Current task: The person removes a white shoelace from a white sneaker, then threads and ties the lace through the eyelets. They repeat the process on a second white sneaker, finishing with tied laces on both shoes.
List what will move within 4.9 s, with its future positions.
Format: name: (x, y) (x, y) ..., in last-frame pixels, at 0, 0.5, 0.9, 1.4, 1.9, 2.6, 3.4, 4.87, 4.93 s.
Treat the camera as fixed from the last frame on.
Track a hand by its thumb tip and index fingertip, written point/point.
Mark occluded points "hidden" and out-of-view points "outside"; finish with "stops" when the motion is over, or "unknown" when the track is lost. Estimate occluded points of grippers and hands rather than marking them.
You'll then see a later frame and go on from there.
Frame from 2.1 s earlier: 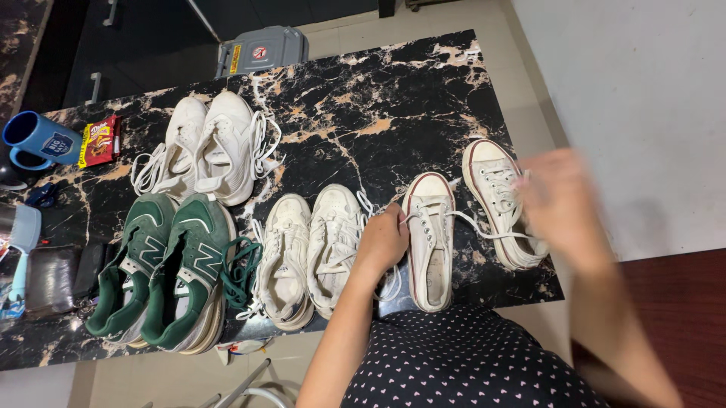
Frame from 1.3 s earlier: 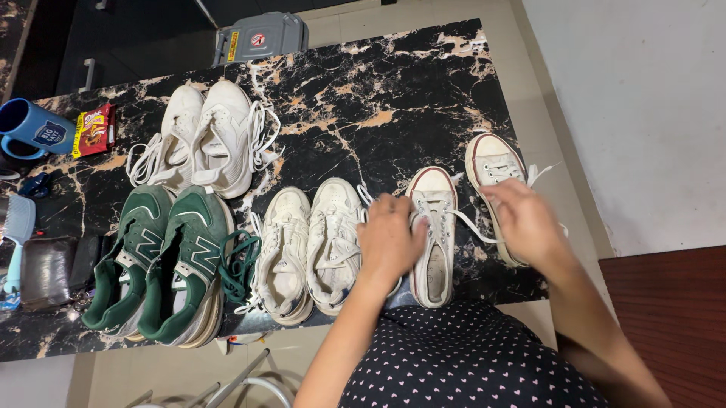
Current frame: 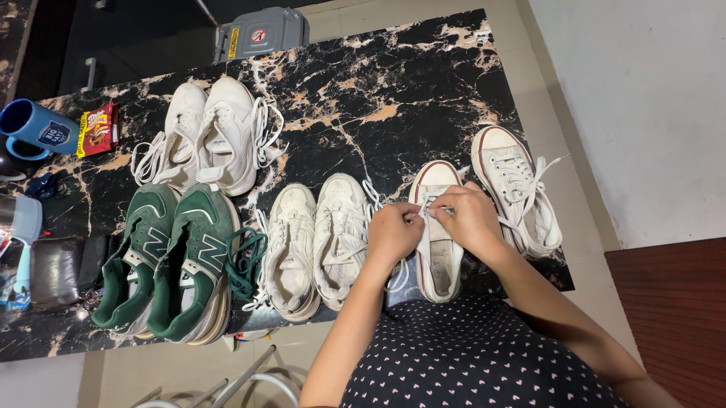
white shoelace: (429, 206) (426, 210) (408, 214) (399, 233) (431, 209) (446, 211) (448, 206) (463, 212) (462, 212)
left hand: (419, 219)/(417, 211) (418, 213)/(417, 213) (297, 209)/(288, 190) (372, 267)/(383, 304) (421, 197)/(425, 194) (435, 217)/(447, 187) (451, 210)/(444, 205) (429, 238)/(406, 184) (429, 237)/(408, 188)
right hand: (432, 213)/(433, 209) (430, 222)/(427, 209) (460, 182)/(454, 171) (448, 204)/(443, 198) (439, 238)/(454, 226) (459, 227)/(459, 213) (459, 218)/(455, 206) (693, 155)/(692, 137) (686, 154)/(684, 137)

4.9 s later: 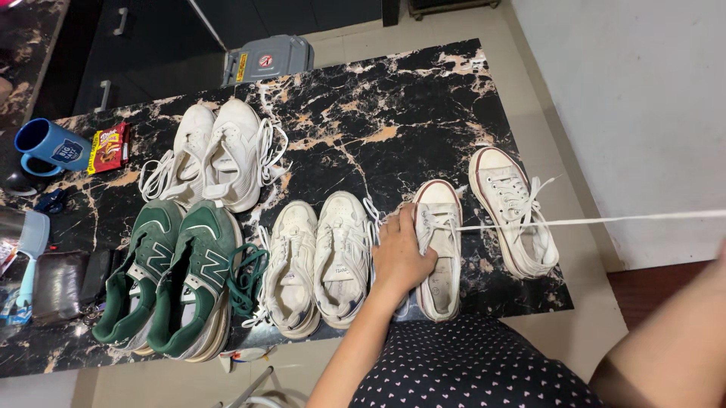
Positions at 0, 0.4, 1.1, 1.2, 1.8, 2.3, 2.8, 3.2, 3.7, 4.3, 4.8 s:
white shoelace: (465, 228) (443, 225) (448, 225) (447, 225) (446, 229) (437, 226) (435, 223) (433, 226) (424, 221) (432, 223) (432, 222)
left hand: (432, 251)/(412, 203) (424, 227)/(429, 220) (446, 228)/(446, 226) (445, 228)/(444, 227) (430, 252)/(414, 228) (428, 246)/(424, 235) (427, 244)/(423, 233) (428, 245)/(427, 234) (395, 207)/(402, 214) (423, 228)/(417, 226) (423, 214)/(431, 206)
right hand: (683, 174)/(681, 157) (462, 236)/(457, 224) (461, 233)/(459, 221) (460, 236)/(458, 225) (479, 229)/(483, 229) (437, 232)/(437, 227) (449, 236)/(449, 233) (440, 235)/(441, 233) (451, 243)/(452, 207) (460, 245)/(460, 218) (464, 247)/(459, 222)

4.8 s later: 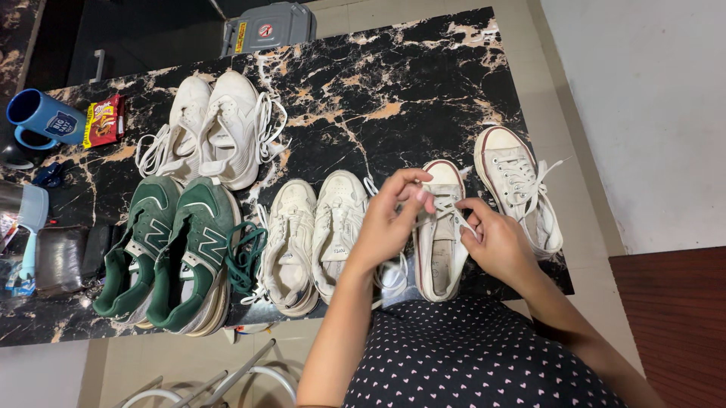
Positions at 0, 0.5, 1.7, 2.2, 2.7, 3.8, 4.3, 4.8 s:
white shoelace: (431, 206) (423, 220) (448, 206) (466, 214) (457, 217) (428, 213) (419, 223) (437, 215)
left hand: (421, 198)/(430, 190) (385, 260)/(419, 260) (454, 222)/(455, 222) (426, 234)/(412, 218) (421, 234)/(414, 228) (416, 226)/(420, 221) (366, 273)/(370, 284) (432, 232)/(429, 223)
right hand: (463, 232)/(459, 207) (464, 231)/(462, 207) (469, 219)/(464, 216) (691, 140)/(688, 144) (528, 180)/(527, 170) (432, 227)/(430, 222) (454, 234)/(456, 181) (455, 234)/(449, 213)

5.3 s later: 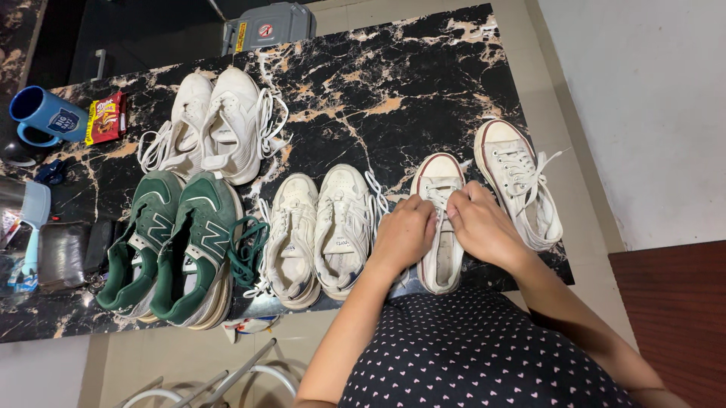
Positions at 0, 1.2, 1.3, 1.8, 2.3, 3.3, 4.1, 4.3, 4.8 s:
white shoelace: (438, 203) (434, 206) (436, 205) (442, 202) (440, 200) (466, 213) (438, 205) (438, 210) (425, 202)
left hand: (433, 221)/(430, 219) (399, 282)/(406, 300) (432, 255)/(438, 270) (438, 225)/(439, 225) (455, 219)/(448, 221) (425, 228)/(423, 203) (417, 219)/(411, 217) (412, 224)/(407, 222) (410, 227)/(411, 231)
right hand: (451, 211)/(451, 209) (458, 226)/(463, 216) (459, 228)/(463, 220) (469, 229)/(463, 222) (466, 229)/(460, 222) (686, 130)/(672, 137) (466, 220)/(477, 224) (484, 189)/(494, 185) (418, 232)/(419, 227)

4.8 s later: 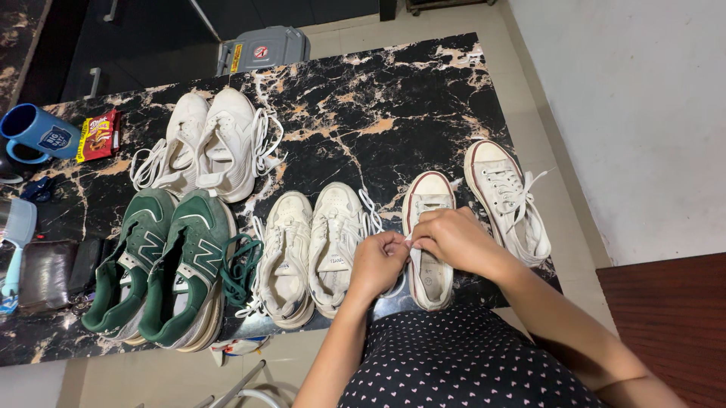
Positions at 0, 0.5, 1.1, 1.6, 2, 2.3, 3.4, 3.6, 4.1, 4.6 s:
white shoelace: (423, 218) (420, 224) (424, 230) (418, 233) (427, 229) (427, 230) (440, 219) stops
left hand: (408, 242)/(409, 246) (410, 243)/(410, 244) (402, 230)/(408, 235) (375, 264)/(372, 277) (414, 235)/(412, 224) (402, 226)/(401, 239) (435, 245)/(439, 232) (446, 248)/(442, 239) (449, 242)/(442, 243) (447, 247)/(440, 249)
right hand: (416, 247)/(417, 242) (419, 241)/(421, 239) (432, 239)/(429, 227) (454, 217)/(456, 210) (437, 256)/(456, 247) (457, 248)/(460, 235) stops

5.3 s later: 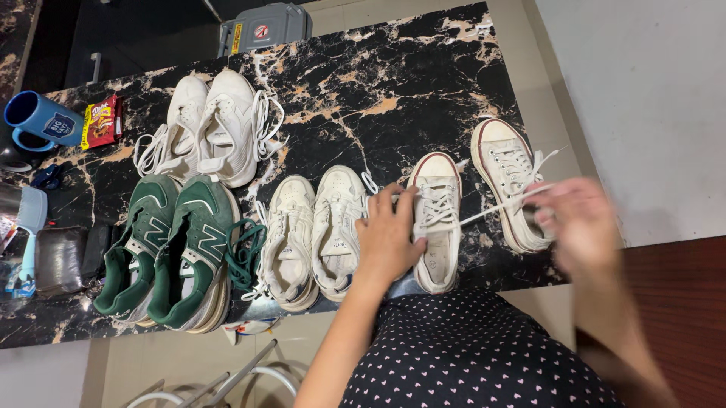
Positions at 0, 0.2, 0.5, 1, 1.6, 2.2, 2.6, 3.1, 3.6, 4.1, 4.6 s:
white shoelace: (453, 220) (450, 219) (438, 213) (433, 220) (438, 200) (432, 179) (436, 191) (437, 196) (437, 192) (439, 190) (445, 200)
left hand: (427, 241)/(420, 195) (419, 243)/(407, 210) (420, 235)/(412, 232) (384, 223)/(382, 217) (441, 163)/(450, 145) (432, 148)/(446, 137) (432, 154)/(441, 144) (435, 176)/(443, 158) (430, 172)/(438, 158) (436, 171)/(438, 154) (445, 191)/(450, 173)
right hand: (551, 191)/(548, 191) (610, 173)/(609, 179) (471, 225)/(483, 215) (488, 234)/(494, 234) (456, 155)/(445, 148) (444, 136)/(431, 123) (451, 167)/(449, 155) (441, 179)/(448, 167) (455, 177)/(458, 158) (446, 185)/(445, 173) (452, 183)/(444, 171)

